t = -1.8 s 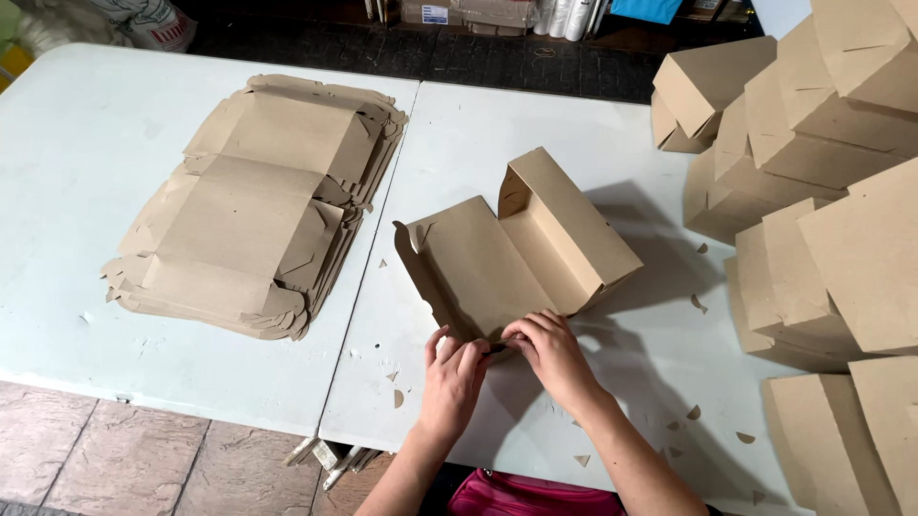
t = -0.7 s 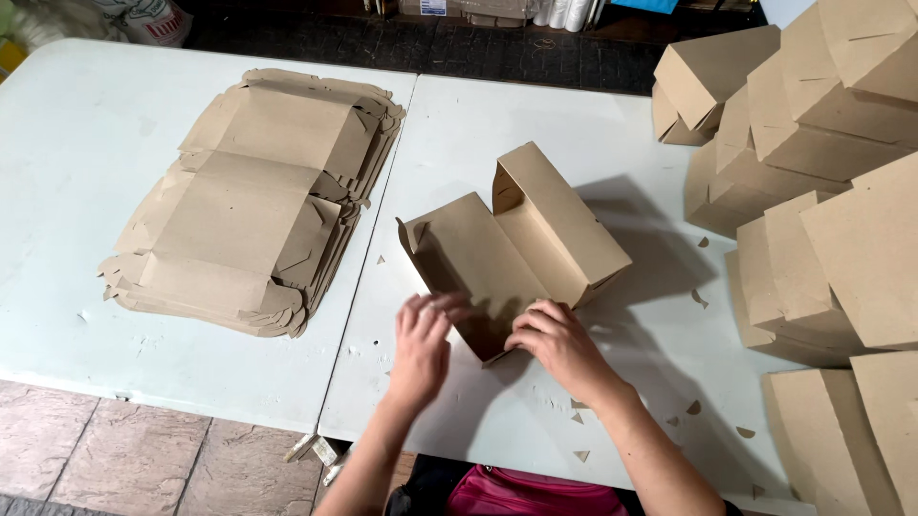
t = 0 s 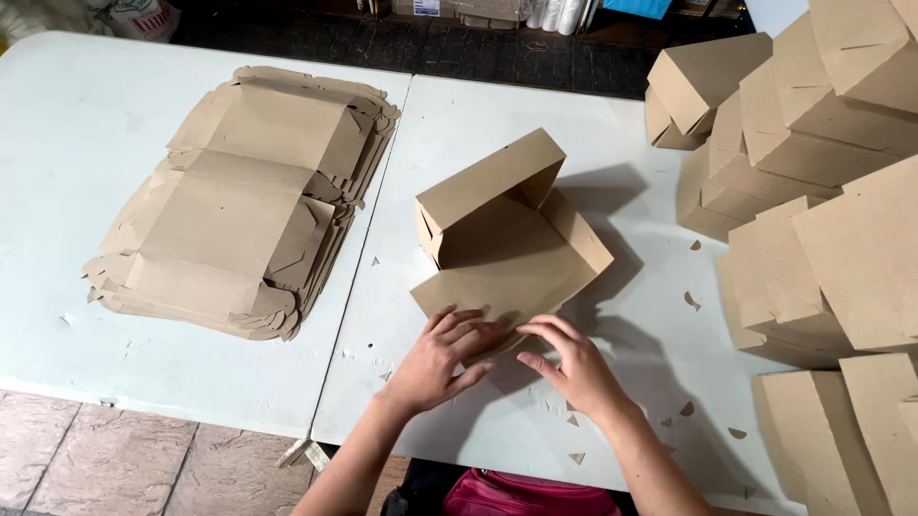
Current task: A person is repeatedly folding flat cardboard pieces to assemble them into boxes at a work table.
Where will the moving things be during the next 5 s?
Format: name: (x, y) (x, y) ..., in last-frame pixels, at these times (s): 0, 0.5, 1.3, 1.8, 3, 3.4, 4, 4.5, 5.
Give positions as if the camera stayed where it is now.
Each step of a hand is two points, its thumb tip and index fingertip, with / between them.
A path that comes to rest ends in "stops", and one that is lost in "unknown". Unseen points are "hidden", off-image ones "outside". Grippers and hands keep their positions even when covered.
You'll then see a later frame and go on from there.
brown cardboard box: (511, 241) (510, 247) (520, 245) (518, 245) (537, 242) (509, 276) (510, 281) (511, 291) (509, 298)
left hand: (498, 371)/(493, 339) (495, 313)/(487, 316) (523, 314)/(514, 322) (524, 327)/(516, 326) (456, 281)/(430, 234) (437, 265)/(418, 208) (422, 318)/(435, 270) (423, 339)/(437, 313) (441, 364)/(449, 342)
right hand: (521, 348)/(520, 329) (549, 363)/(550, 337) (579, 347)/(582, 348) (555, 339)/(562, 337) (624, 261)/(665, 212) (602, 271)/(603, 205) (594, 333)/(587, 284) (603, 340)/(589, 324) (600, 347)/(581, 332)

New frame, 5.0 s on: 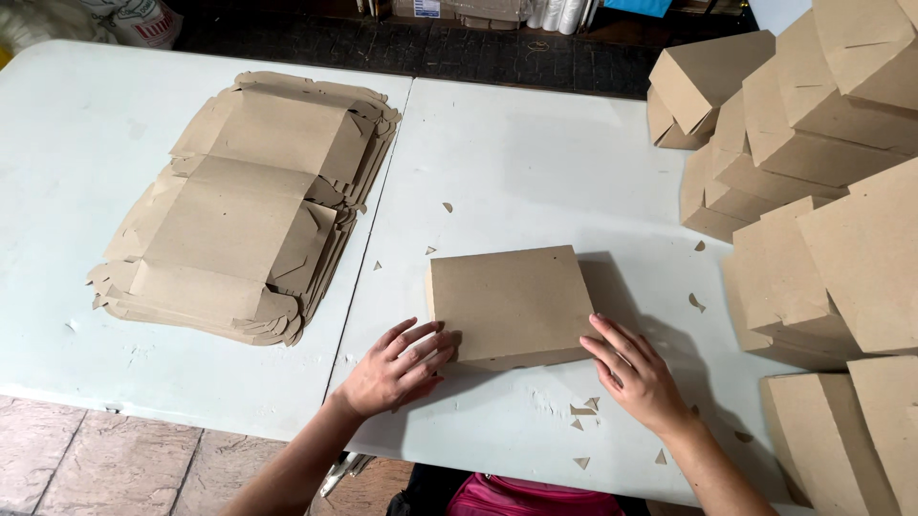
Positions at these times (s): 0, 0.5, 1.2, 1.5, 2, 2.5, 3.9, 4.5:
brown cardboard box: (511, 307) (516, 317) (482, 301) (515, 135) outside (733, 17) (732, 40) (732, 40)
left hand: (443, 371)/(451, 350) (458, 358)/(434, 324) (405, 312)/(383, 274) (412, 319)/(376, 284) (431, 323)/(398, 281) (431, 324)/(401, 279) (312, 274)/(268, 241) (307, 273)/(278, 243)
right hand: (603, 353)/(584, 338) (611, 313)/(591, 308) (579, 289)/(567, 299) (598, 174)/(576, 180) (715, 22)/(695, 39) (724, 57)/(700, 84) (578, 378)/(562, 370) (577, 386)/(562, 377)

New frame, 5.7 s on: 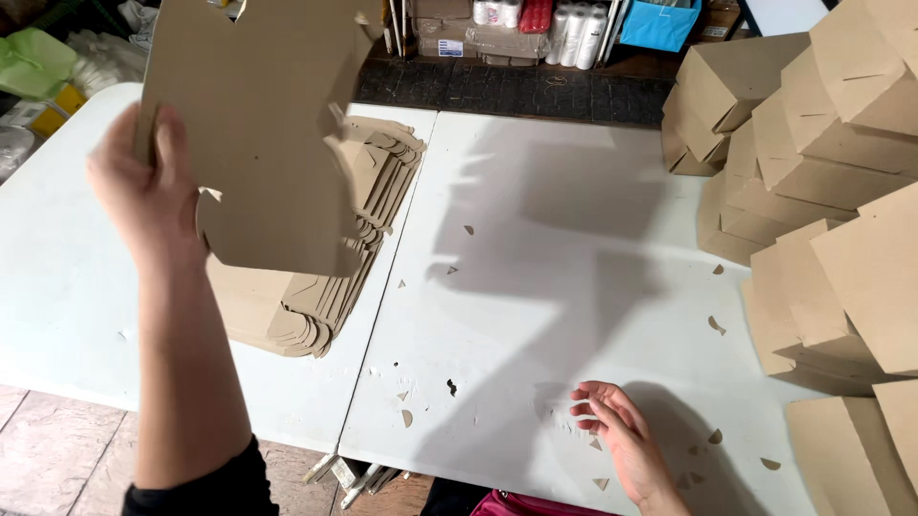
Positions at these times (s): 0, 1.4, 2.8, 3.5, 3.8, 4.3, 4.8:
brown cardboard box blank: (258, 129) (544, 292) (547, 288) (547, 286) (549, 288) (552, 294) (533, 276)
left hand: (174, 124)/(172, 168) (540, 346)/(515, 302) (542, 339)/(520, 298) (508, 451)/(493, 395) (518, 456)/(498, 401) (461, 344)/(506, 315) (545, 366)/(532, 351)
right hand: (597, 401)/(581, 391) (558, 344)/(586, 306) (542, 358)/(579, 307) (642, 440)/(663, 419) (612, 453)/(629, 415) (552, 471)/(543, 449) (600, 458)/(625, 408)

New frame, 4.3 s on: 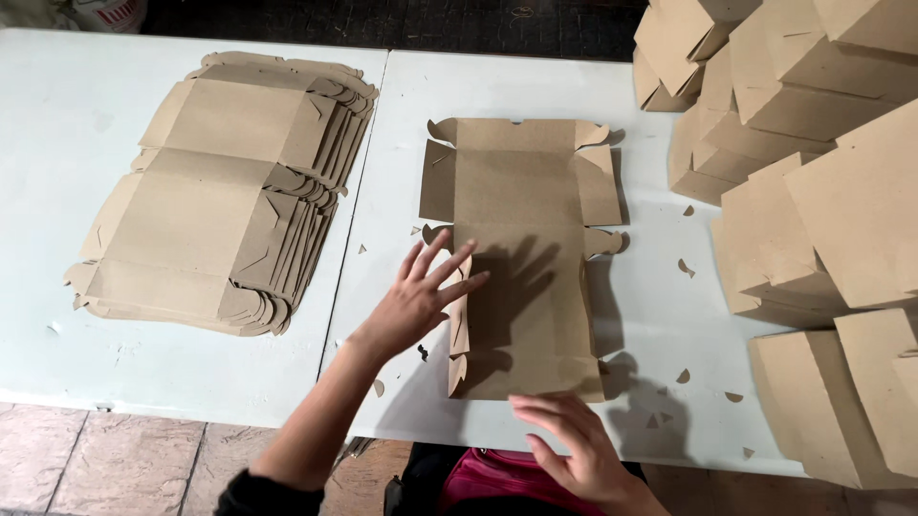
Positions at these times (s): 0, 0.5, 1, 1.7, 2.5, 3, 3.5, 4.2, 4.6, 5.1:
brown cardboard box blank: (522, 251) (502, 234) (459, 270) (452, 268) (469, 281) (472, 282) (480, 269) (492, 261) (493, 261) (514, 228)
left hand: (431, 310)/(475, 277) (519, 325)/(504, 311) (538, 328)/(529, 332) (538, 328)/(537, 331) (527, 373)/(513, 301) (480, 351)/(481, 344) (499, 342)/(500, 336) (503, 335)/(515, 334) (508, 338)/(510, 323) (475, 285)/(481, 290)
right hand: (529, 433)/(519, 413) (577, 412)/(600, 361) (585, 352)/(588, 340) (558, 344)/(566, 341) (607, 335)/(612, 335) (542, 332)/(545, 331) (552, 331)/(546, 327) (545, 330)/(545, 314) (547, 329)/(544, 314) (571, 362)/(570, 340)

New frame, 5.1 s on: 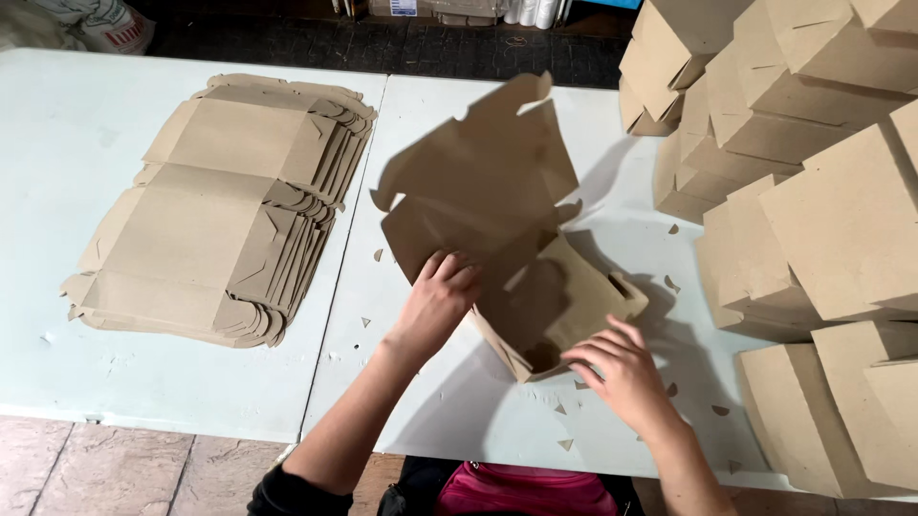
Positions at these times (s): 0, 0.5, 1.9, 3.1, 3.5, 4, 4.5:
brown cardboard box blank: (509, 244) (563, 236) (568, 243) (584, 243) stops
left hand: (472, 299)/(478, 303) (432, 310)/(457, 306) (491, 353)/(486, 360) (537, 328)/(530, 333) (537, 327)/(531, 329) (534, 329)/(526, 339) (533, 332)/(527, 344)
right hand: (565, 375)/(564, 353) (562, 381)/(564, 343) (516, 342)/(514, 339) (586, 348)/(562, 340) (609, 362)/(600, 361) (569, 329)/(572, 334) (575, 316)/(570, 330)

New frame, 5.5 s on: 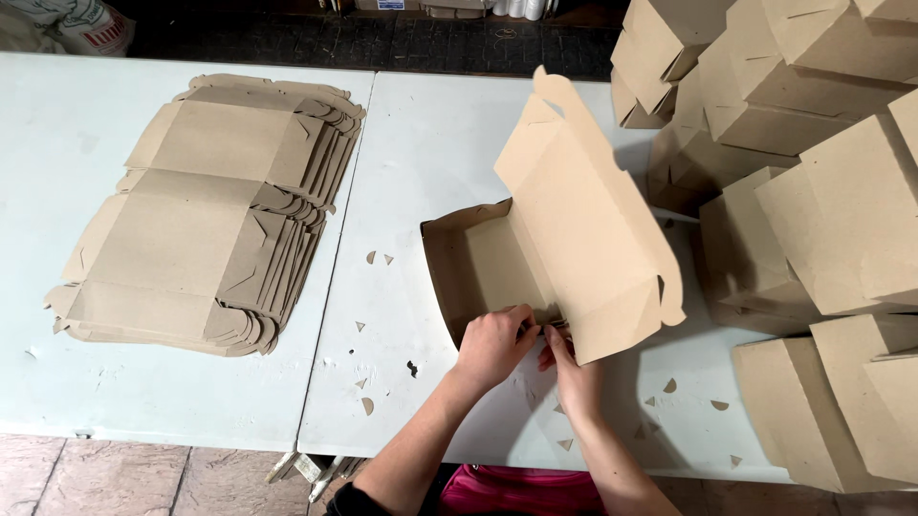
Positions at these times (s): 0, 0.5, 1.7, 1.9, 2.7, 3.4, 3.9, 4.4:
brown cardboard box blank: (552, 244) (547, 245) (543, 248) (540, 257) (470, 263) (466, 259) (467, 260) (532, 267)
left hand: (532, 331)/(524, 336) (524, 334)/(517, 335) (565, 357)/(568, 316) (509, 334)/(532, 323) (511, 365)/(508, 349) (498, 341)/(498, 342) (503, 356)/(498, 354) (464, 343)/(472, 322)
right hand: (550, 323)/(545, 338) (549, 331)/(549, 342) (592, 365)/(569, 335) (591, 360)/(674, 305) (556, 357)/(561, 354) (535, 345)/(546, 347) (539, 346)/(539, 342) (574, 346)/(582, 346)

